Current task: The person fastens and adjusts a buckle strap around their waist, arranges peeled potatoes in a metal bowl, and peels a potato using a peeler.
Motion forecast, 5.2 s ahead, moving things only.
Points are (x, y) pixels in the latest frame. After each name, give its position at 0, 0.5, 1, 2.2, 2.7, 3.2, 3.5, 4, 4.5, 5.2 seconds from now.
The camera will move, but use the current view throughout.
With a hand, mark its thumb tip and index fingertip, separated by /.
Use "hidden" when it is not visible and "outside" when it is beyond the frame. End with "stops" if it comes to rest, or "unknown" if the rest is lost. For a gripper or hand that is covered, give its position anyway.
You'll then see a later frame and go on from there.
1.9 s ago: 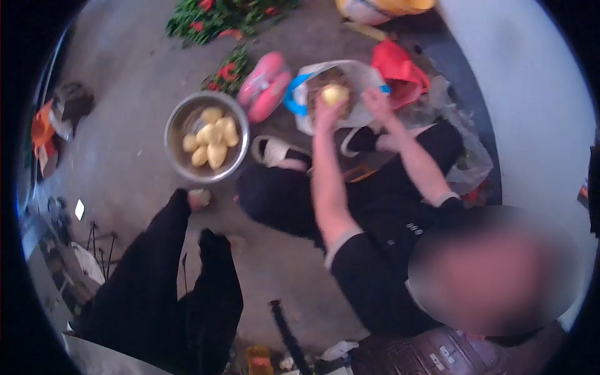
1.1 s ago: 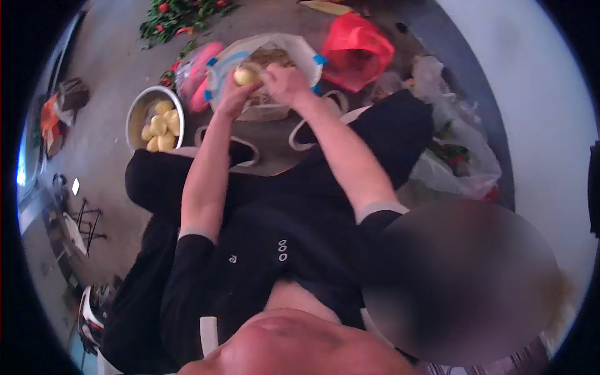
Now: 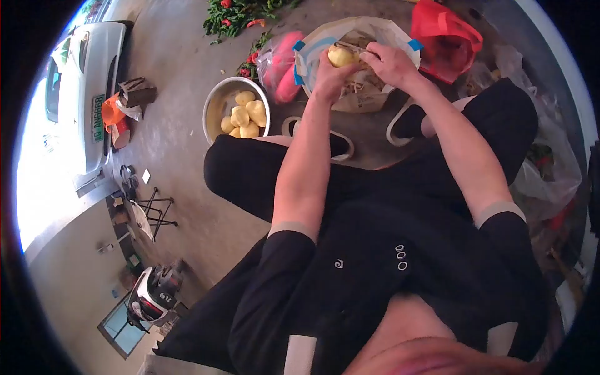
peeled yellow potato: (340, 56) (343, 54) (338, 53) (348, 62) (336, 63) (355, 75) (348, 78) stops
vegetable peeler: (352, 48) (357, 47) (369, 39) (371, 41) (364, 45) hidden hidden hidden hidden hidden
black buckle strap: hidden hidden hidden hidden hidden hidden hidden (259, 276) (259, 276) (295, 173)
left hand: (361, 65)/(338, 48) (365, 64)/(342, 45) (359, 64)/(338, 45) (360, 61)/(345, 45) (338, 58)/(341, 48) (356, 56)/(337, 50) (280, 23)/(302, 28) (184, 59)/(227, 50) (259, 199)/(249, 211) (345, 171)/(351, 184)
right hand: (363, 56)/(370, 60) (368, 56)/(375, 60) (373, 46)/(378, 52) (377, 53)/(386, 56) (367, 53)/(374, 55) (394, 65)/(393, 54) (403, 23)/(398, 12) (490, 12)/outside (542, 133)/(536, 128) (440, 312)/(433, 295)

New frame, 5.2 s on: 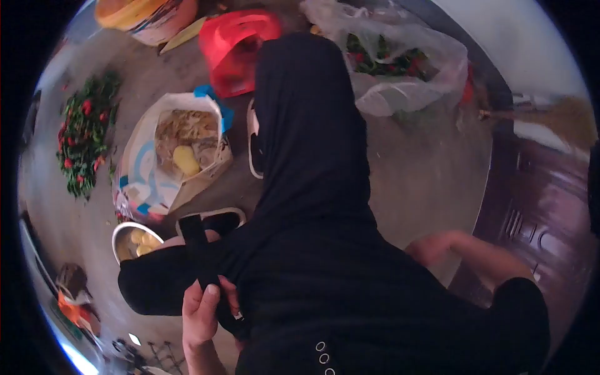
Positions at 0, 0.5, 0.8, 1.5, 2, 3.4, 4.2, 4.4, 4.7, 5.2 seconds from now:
black buckle strap: (208, 277) (194, 258) (206, 250) (213, 255) (217, 249) (209, 255) (222, 230) (237, 253) (233, 271) (230, 238)
left hand: (214, 286)/(229, 286) (202, 260)/(220, 264) (205, 255)/(226, 258) (209, 266)/(227, 266) (211, 262)/(231, 261) (179, 246)/(197, 252) (207, 227)/(225, 234) (226, 299)/(236, 301) (237, 329)/(230, 313) (235, 284)/(217, 267)
right hand: (411, 277)/(395, 267) (400, 293)/(386, 286) (405, 303)/(389, 295) (410, 311)/(391, 299) (409, 286)/(404, 280) (226, 201)/(229, 196) (193, 202)/(201, 204) (194, 189)/(201, 190) (187, 200)/(194, 197) (186, 203)/(197, 199)

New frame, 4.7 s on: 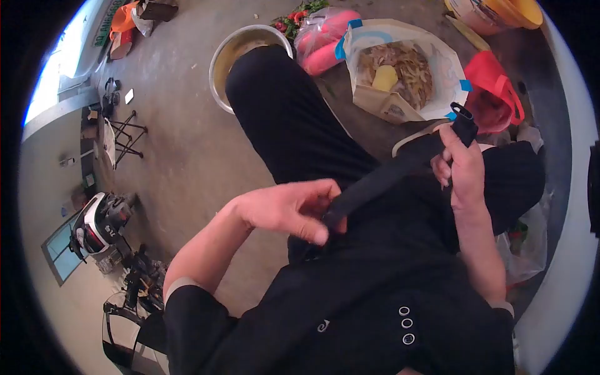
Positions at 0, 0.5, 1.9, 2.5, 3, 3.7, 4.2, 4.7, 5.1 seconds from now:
black buckle strap: (366, 190) (401, 174) (327, 212) (325, 209) (339, 203) (351, 193) (344, 186) (357, 185) (351, 178)
left hand: (333, 236)/(339, 216) (374, 204)/(379, 176) (345, 63)/(363, 67) (323, 58)/(338, 56) (316, 56)/(332, 57) (343, 223)/(345, 192) (344, 204)/(340, 183) (355, 208)/(350, 179) (342, 184)/(357, 180)
right hand: (446, 128)/(443, 131) (448, 130)/(447, 136) (340, 229)/(329, 206) (333, 231)/(339, 201) (336, 229)/(344, 211) (350, 202)/(357, 203) (393, 160)/(391, 150) (386, 193)/(388, 187) (378, 180)/(377, 170)

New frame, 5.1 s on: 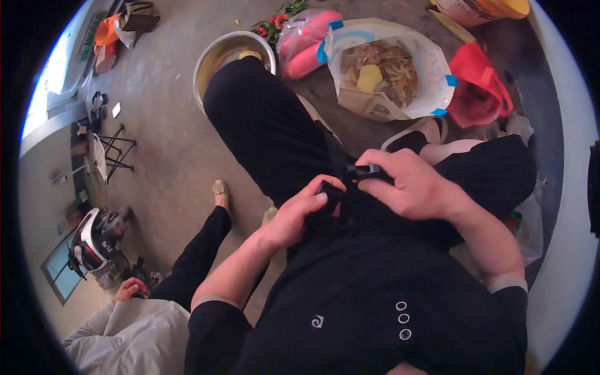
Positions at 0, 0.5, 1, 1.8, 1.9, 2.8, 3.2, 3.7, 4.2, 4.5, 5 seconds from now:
black buckle strap: (336, 187) (329, 188) (340, 184) (359, 184) (363, 187) (357, 220) (347, 220) (363, 207) (372, 187) (382, 187) (398, 192)
left hand: (327, 195)/(342, 188) (313, 180)/(335, 181) (340, 190)/(335, 177) (350, 196)/(351, 175) (350, 202)/(350, 180) (301, 246)/(303, 237) (296, 251)/(296, 245) (344, 217)/(342, 185) (348, 194)/(344, 183) (351, 183)/(346, 175) (367, 193)/(376, 170)
right hand: (362, 190)/(361, 178) (328, 208)/(334, 184) (383, 177)/(383, 169) (371, 193)/(374, 180) (373, 200)/(368, 178) (433, 249)/(435, 235) (439, 263)/(440, 243) (407, 205)/(408, 195) (415, 205)/(410, 190) (428, 222)/(426, 206) (448, 182)/(443, 178)

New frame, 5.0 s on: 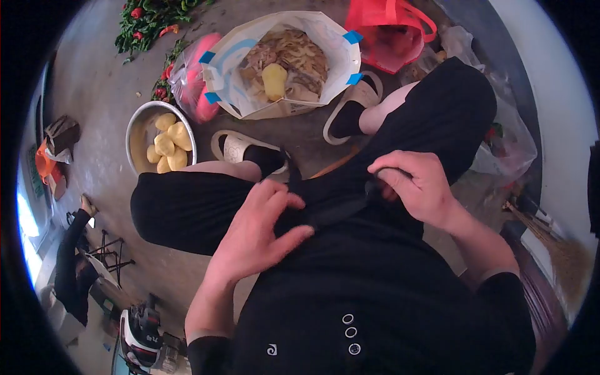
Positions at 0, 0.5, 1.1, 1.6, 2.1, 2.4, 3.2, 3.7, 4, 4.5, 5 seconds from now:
black buckle strap: (328, 214) (363, 191) (357, 196) (350, 202) (360, 194) (356, 194) (355, 192) (287, 239) (295, 236) (297, 237) (310, 236)
left hand: (300, 228)/(297, 202) (361, 204)/(357, 188) (346, 210)/(348, 189) (338, 222)/(339, 198) (360, 210)/(358, 186) (360, 210)/(359, 185) (350, 198)/(350, 177) (274, 285)/(270, 271) (281, 287)/(276, 273) (295, 299)/(296, 291) (269, 297)/(279, 289)
right hand: (383, 172)/(375, 169) (393, 173)/(384, 171) (376, 210)/(367, 187) (377, 206)/(368, 186) (394, 197)/(387, 188) (379, 207)/(376, 189) (363, 206)/(361, 181) (344, 213)/(337, 196) (363, 224)/(355, 201) (424, 256)/(420, 235) (419, 228)/(412, 217)

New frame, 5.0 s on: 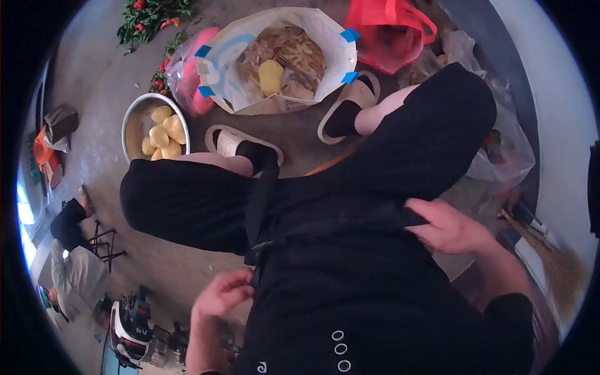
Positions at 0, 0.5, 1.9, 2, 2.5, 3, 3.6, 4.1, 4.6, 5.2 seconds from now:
black buckle strap: (295, 234) (315, 213) (322, 174) (324, 171) (325, 170) (325, 170) (319, 187) (305, 200) (306, 206) (311, 207)
left hand: (253, 293)/(263, 286) (293, 232)/(272, 196) (330, 190)/(318, 159) (330, 189)/(319, 158) (324, 194)/(319, 160) (320, 184)/(323, 170) (307, 168)/(318, 169) (290, 211)/(294, 201) (294, 217)/(292, 212) (303, 212)/(301, 210)
right hand: (406, 231)/(400, 220) (351, 202)/(349, 189) (340, 146)/(343, 159) (343, 146)/(344, 161) (343, 135)/(349, 150) (336, 140)/(347, 163) (332, 213)/(329, 169) (321, 195)/(320, 176) (327, 198)/(321, 176) (332, 201)/(320, 175)

